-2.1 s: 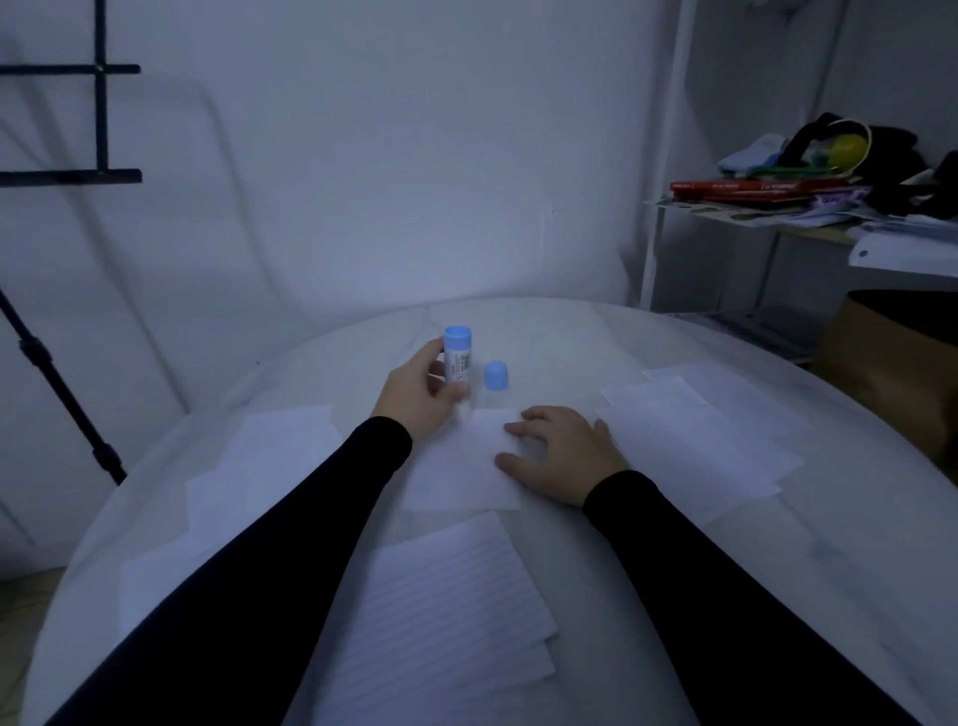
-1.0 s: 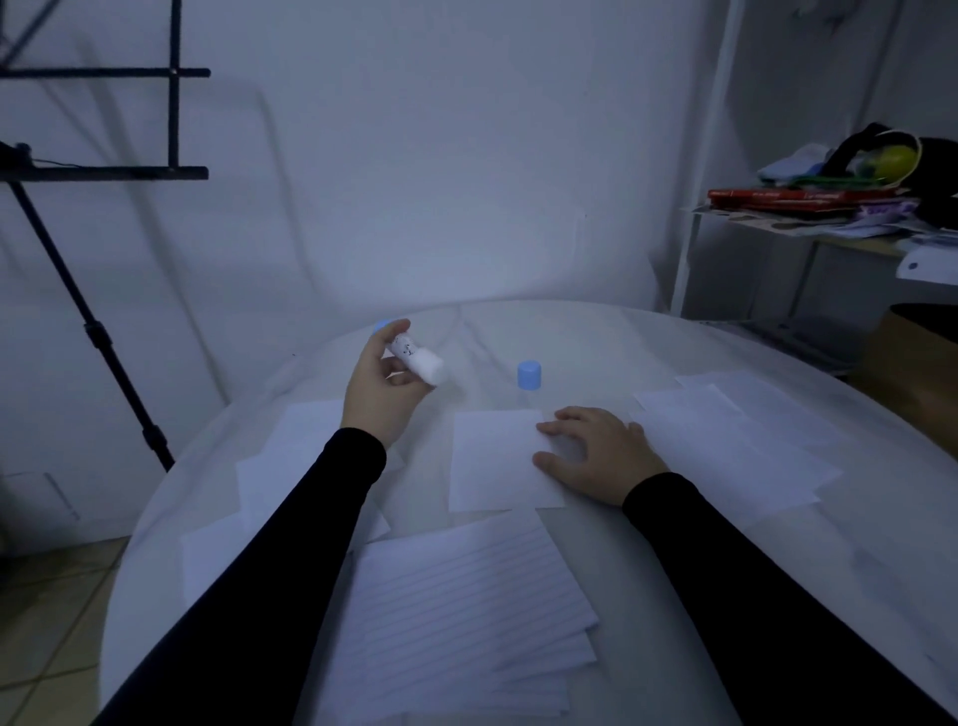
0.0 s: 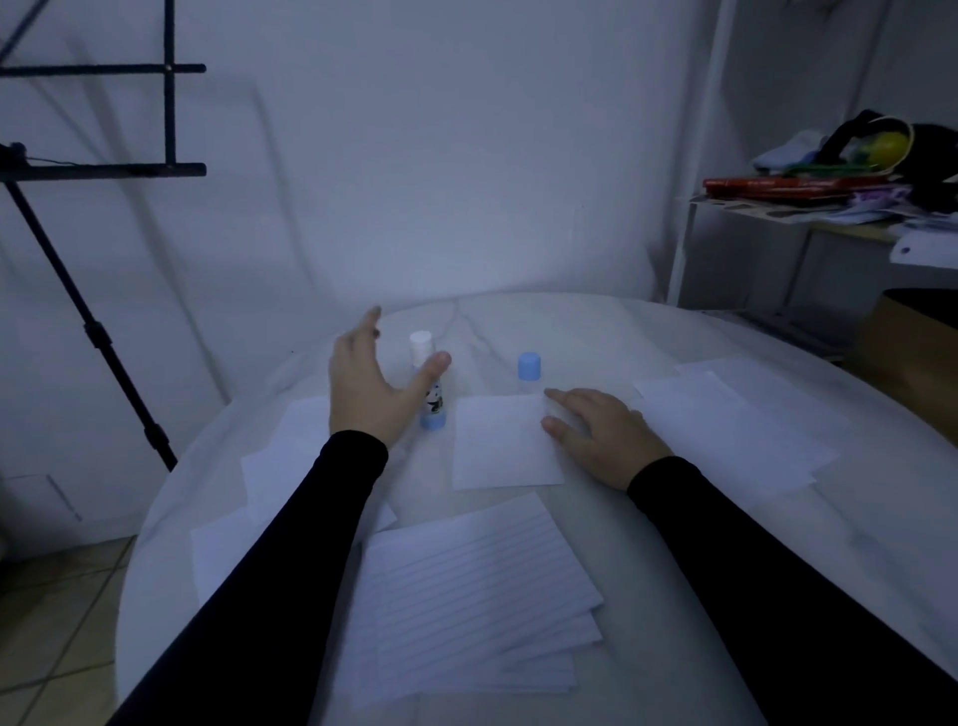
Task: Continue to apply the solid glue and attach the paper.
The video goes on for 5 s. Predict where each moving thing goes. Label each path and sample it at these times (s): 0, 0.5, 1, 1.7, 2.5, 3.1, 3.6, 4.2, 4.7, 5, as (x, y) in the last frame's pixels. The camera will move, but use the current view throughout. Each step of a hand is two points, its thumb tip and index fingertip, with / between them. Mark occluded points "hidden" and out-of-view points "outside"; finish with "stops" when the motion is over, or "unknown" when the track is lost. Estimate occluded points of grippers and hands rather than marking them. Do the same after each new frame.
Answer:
white paper slip: (504, 440) (517, 436) (535, 436) (536, 438) (536, 471) (536, 471) hidden hidden hidden hidden
lined paper slip: (721, 442) (721, 442) (691, 436) (688, 436) (565, 383) (524, 406) (525, 425) (518, 436) (510, 442) (509, 442)
left hand: (441, 352)/(379, 313) (532, 459)/(530, 423) (548, 459)/(545, 432) (547, 464)/(542, 437) (531, 374)/(500, 334) (490, 363)/(477, 352) (487, 412)/(480, 390) (485, 421)/(476, 399) (516, 424)/(509, 397) (515, 435)/(488, 424)
right hand: (546, 416)/(547, 387) (643, 440)/(677, 405) (642, 437)/(669, 400) (673, 431)/(678, 410) (576, 390)/(575, 347) (563, 405)/(563, 405) (562, 399)/(564, 405) (563, 408)/(566, 407) (519, 424)/(509, 401) (520, 424)/(520, 397)

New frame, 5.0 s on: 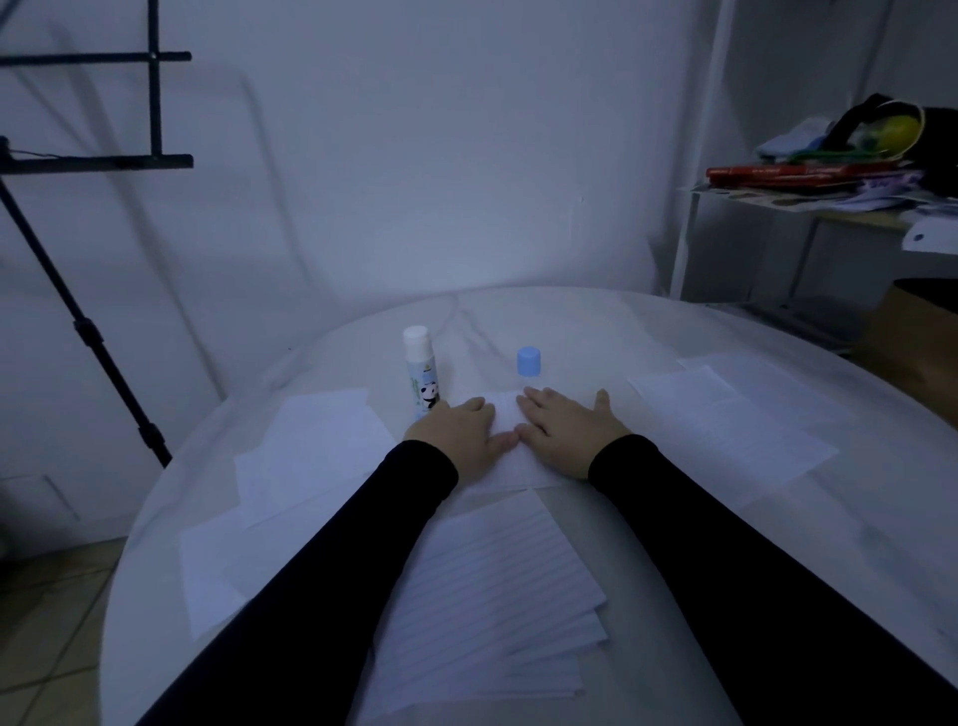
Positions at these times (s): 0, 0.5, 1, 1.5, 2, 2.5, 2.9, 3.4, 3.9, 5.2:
lined paper slip: (507, 440) (508, 438) (511, 438) (514, 437) (532, 444) (542, 454) (547, 457) (540, 454) (540, 445) (551, 425)
left hand: (514, 432)/(486, 421) (526, 454)/(502, 436) (491, 470)/(475, 423) (528, 438)/(505, 424) (510, 434)/(500, 413) (512, 446)/(483, 428) (517, 452)/(500, 420) (508, 449)/(478, 416) (509, 446)/(479, 435) (487, 386)/(475, 409)
right hand: (519, 421)/(519, 394) (521, 442)/(511, 415) (556, 445)/(550, 416) (569, 435)/(572, 417) (550, 460)/(557, 419) (565, 462)/(593, 411) (579, 465)/(591, 415) (574, 465)/(588, 396) (575, 459)/(590, 379) (622, 377)/(628, 385)

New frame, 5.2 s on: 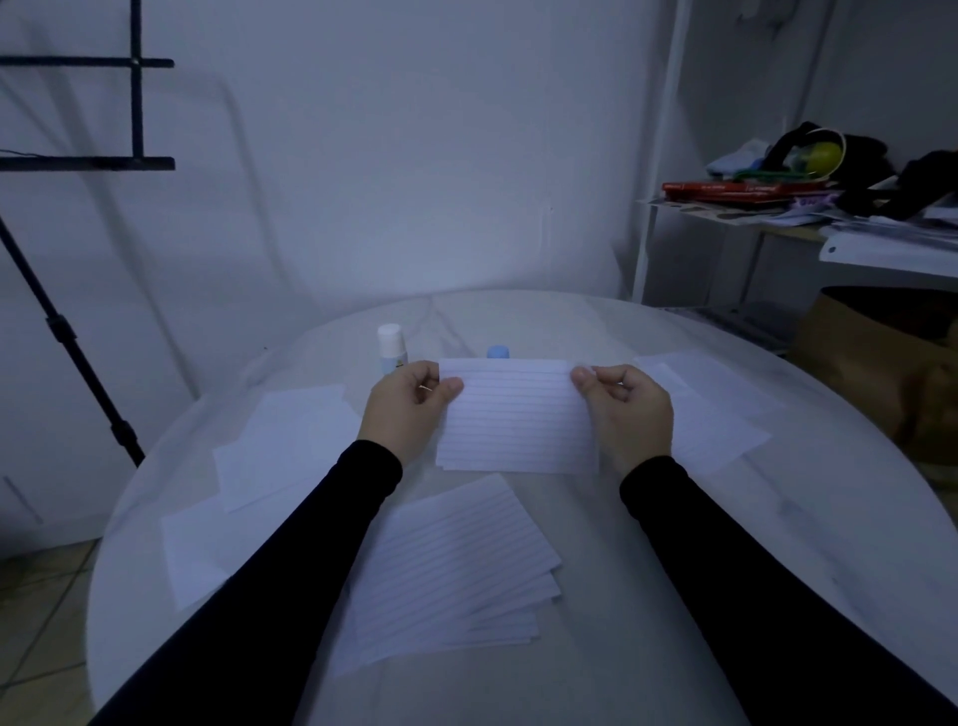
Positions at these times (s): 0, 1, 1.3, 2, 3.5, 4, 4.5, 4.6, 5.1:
blue and white glue stick: (392, 352) (392, 352) (392, 352) (392, 352) (384, 372) (385, 345) (391, 370) (397, 369) (443, 382)
lined paper slip: (516, 416) (492, 416) (457, 478) (451, 536) (439, 562) stops
white paper slip: (287, 452) (287, 452) (287, 452) (287, 452) (376, 465) (445, 446) (452, 441) stops
left hand: (456, 379)/(445, 400) (442, 421)/(434, 376) (402, 495)/(408, 463) (431, 558)/(428, 506) (397, 382)/(383, 374) (399, 354)/(390, 348) (405, 360)/(394, 366) (406, 353)/(399, 357) (452, 374)/(449, 354)
right hand: (579, 370)/(584, 378) (548, 397)/(556, 409) (507, 464)/(510, 456) (473, 545)/(472, 486) (396, 451)/(400, 426) (501, 418)/(488, 406) (474, 443)/(496, 405) (476, 432)/(496, 400) (488, 449)/(504, 405)

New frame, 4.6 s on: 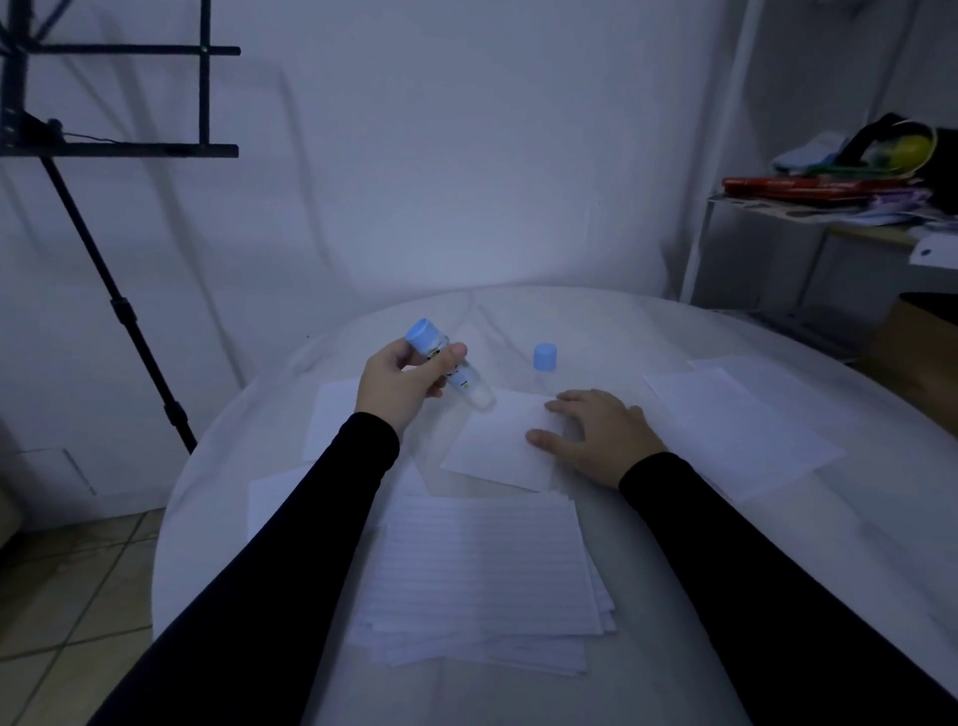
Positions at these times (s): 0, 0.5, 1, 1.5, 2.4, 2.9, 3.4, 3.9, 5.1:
blue and white glue stick: (451, 364) (499, 379) (532, 410) (515, 408) (451, 373) (452, 278) (557, 342) (561, 340) (504, 344)
white paper slip: (506, 439) (506, 439) (506, 439) (506, 439) (524, 426) (518, 424) (544, 430) stops
left hand: (460, 348)/(451, 351) (507, 371)/(504, 351) (545, 414)/(549, 386) (529, 406)/(536, 374) (470, 361)/(467, 332) (463, 263)/(441, 254) (576, 342)/(558, 331) (580, 340)/(562, 335) (518, 339)/(506, 322)
right hand: (527, 432)/(545, 399) (538, 449)/(553, 404) (543, 445)/(553, 402) (542, 449)/(552, 403) (544, 447)/(550, 403) (543, 427)/(542, 413) (542, 439)/(551, 413) stops

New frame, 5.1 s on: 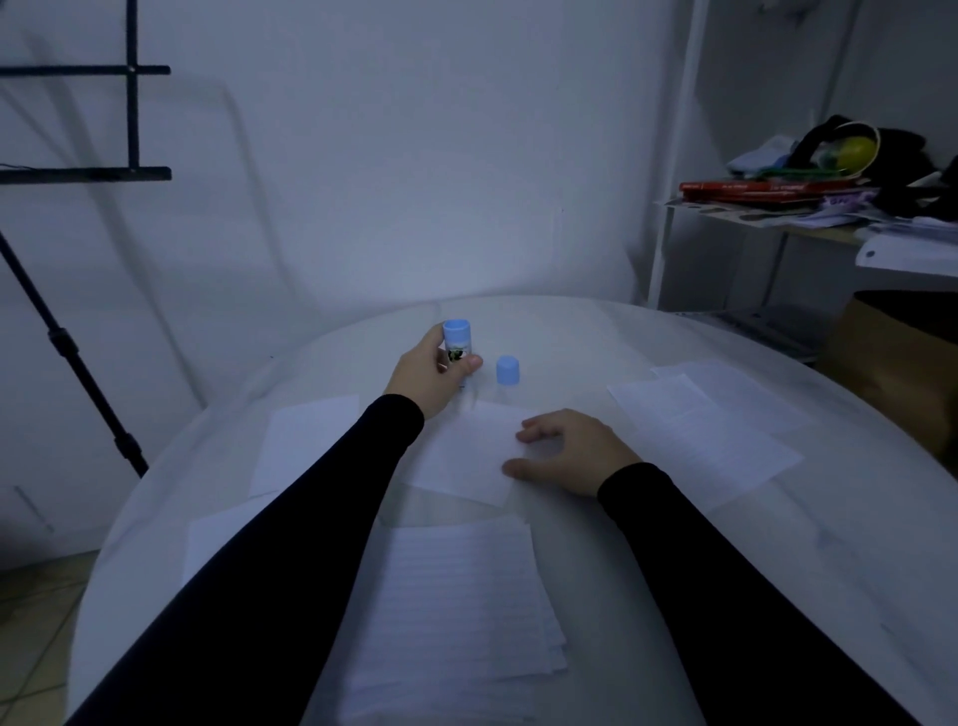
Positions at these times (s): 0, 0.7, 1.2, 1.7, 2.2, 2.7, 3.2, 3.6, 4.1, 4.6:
blue and white glue stick: (461, 361) (418, 349) (414, 364) (473, 400) (486, 409) (481, 389) (494, 406) (484, 406) (465, 407) (411, 410)
white paper slip: (473, 452) (467, 437) (449, 436) (464, 448) stops
left hand: (475, 355)/(464, 338) (435, 329)/(420, 321) (429, 344)/(413, 341) (496, 393)/(491, 363) (506, 405)/(501, 374) (503, 377)/(487, 349) (510, 400)/(503, 371) (500, 402)/(495, 368) (485, 403)/(479, 371) (434, 407)/(435, 372)
right hand: (502, 464)/(516, 434) (477, 428)/(497, 437) (461, 460)/(480, 442) (519, 439)/(506, 425) (524, 445)/(523, 417) (529, 444)/(531, 412) stops

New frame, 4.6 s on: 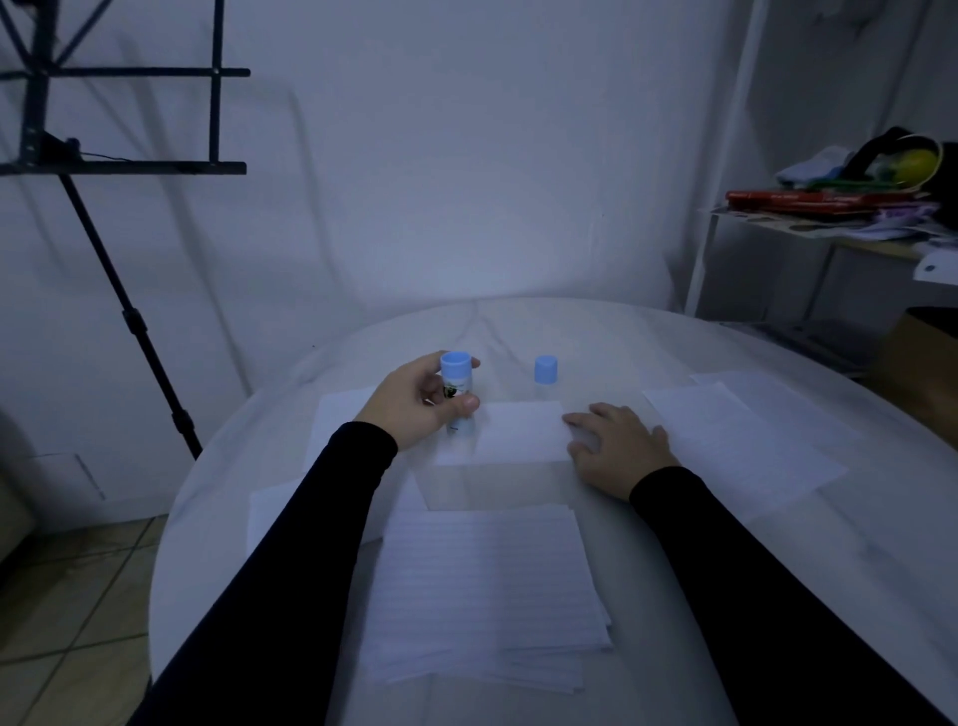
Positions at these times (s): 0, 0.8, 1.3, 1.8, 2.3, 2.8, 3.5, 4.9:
blue and white glue stick: (458, 400) (521, 358) (538, 366) (523, 367) (481, 367) (443, 369) (437, 336) (427, 372)
white paper slip: (506, 433) (506, 433) (506, 433) (506, 433) (506, 433) (506, 433) (506, 433) (536, 449)
left hand: (481, 398)/(482, 364) (539, 349)/(522, 336) (554, 362)/(541, 346) (539, 362)/(525, 349) (498, 361)/(488, 348) (461, 361)/(447, 349) (428, 348)/(433, 346) (513, 457)/(525, 425)
right hand: (573, 440)/(565, 409) (558, 433)/(561, 412) (558, 434)/(560, 409) (560, 435)/(560, 409) (559, 436)/(560, 410) (559, 435)/(560, 410) (565, 439)/(562, 413) (621, 428)/(622, 397)

